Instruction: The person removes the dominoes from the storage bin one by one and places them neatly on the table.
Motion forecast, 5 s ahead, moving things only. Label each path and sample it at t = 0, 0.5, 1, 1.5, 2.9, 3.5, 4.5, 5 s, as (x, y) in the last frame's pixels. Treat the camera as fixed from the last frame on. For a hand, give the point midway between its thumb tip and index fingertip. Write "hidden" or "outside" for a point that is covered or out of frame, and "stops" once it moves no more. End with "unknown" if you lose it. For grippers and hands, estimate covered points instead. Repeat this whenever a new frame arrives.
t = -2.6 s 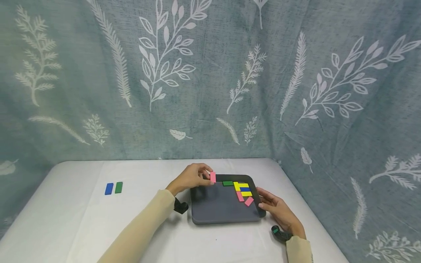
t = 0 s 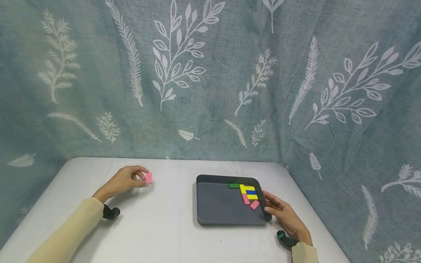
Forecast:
pink domino: (149, 178) (139, 182) (136, 183) stops
left hand: (155, 177) (146, 180) (145, 182) (144, 182) (164, 171) (202, 173) (228, 178) (236, 179)

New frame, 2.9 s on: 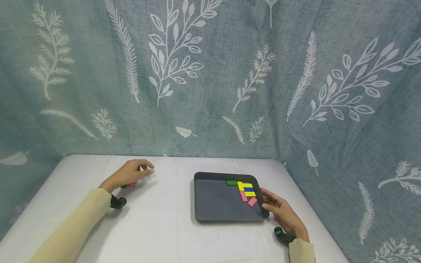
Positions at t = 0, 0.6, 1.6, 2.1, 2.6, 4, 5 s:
left hand: (161, 168) (200, 170) (226, 176) (234, 176) (241, 181) (247, 194) (244, 194)

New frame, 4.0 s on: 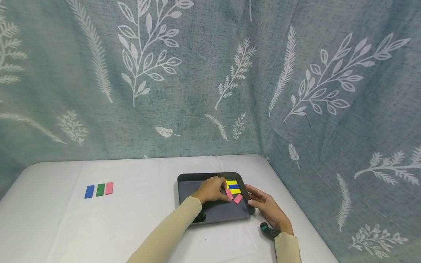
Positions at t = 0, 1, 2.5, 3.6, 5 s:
pink domino: (229, 194) (227, 194) (226, 195) (215, 184) (180, 176)
left hand: (232, 192) (229, 192) (230, 193) (219, 184) (186, 175)

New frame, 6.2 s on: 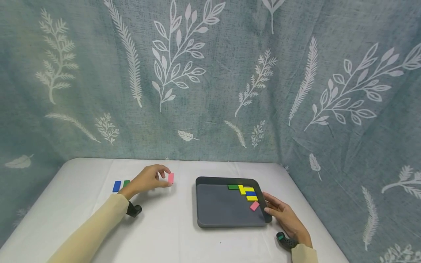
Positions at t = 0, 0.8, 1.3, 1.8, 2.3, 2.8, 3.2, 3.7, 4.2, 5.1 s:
pink domino: (171, 178) (154, 181) (146, 181) (142, 184) stops
left hand: (178, 178) (160, 180) (153, 180) (150, 182) (148, 182) (149, 183) (151, 178) (177, 170) (206, 174) (232, 180)

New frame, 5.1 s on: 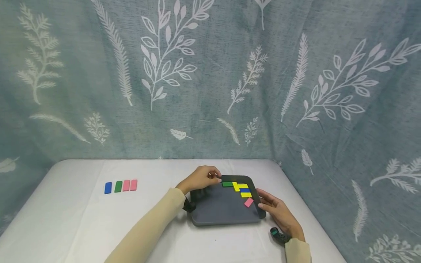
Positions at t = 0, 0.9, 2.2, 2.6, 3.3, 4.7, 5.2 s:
yellow domino: (236, 186) (236, 186) (236, 186) (237, 189) (237, 190) (230, 185) (225, 181)
left hand: (226, 178) (236, 182) (239, 187) (241, 187) (241, 188) (235, 183) (229, 180)

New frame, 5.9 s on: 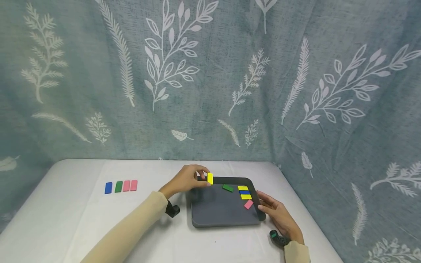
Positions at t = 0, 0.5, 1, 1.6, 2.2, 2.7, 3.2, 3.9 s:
yellow domino: (210, 178) (197, 177) (186, 176) (171, 178) (158, 180) (151, 184) (146, 185) (141, 184)
left hand: (215, 177) (203, 176) (192, 175) (178, 176) (164, 178) (158, 181) (153, 183) (149, 183)

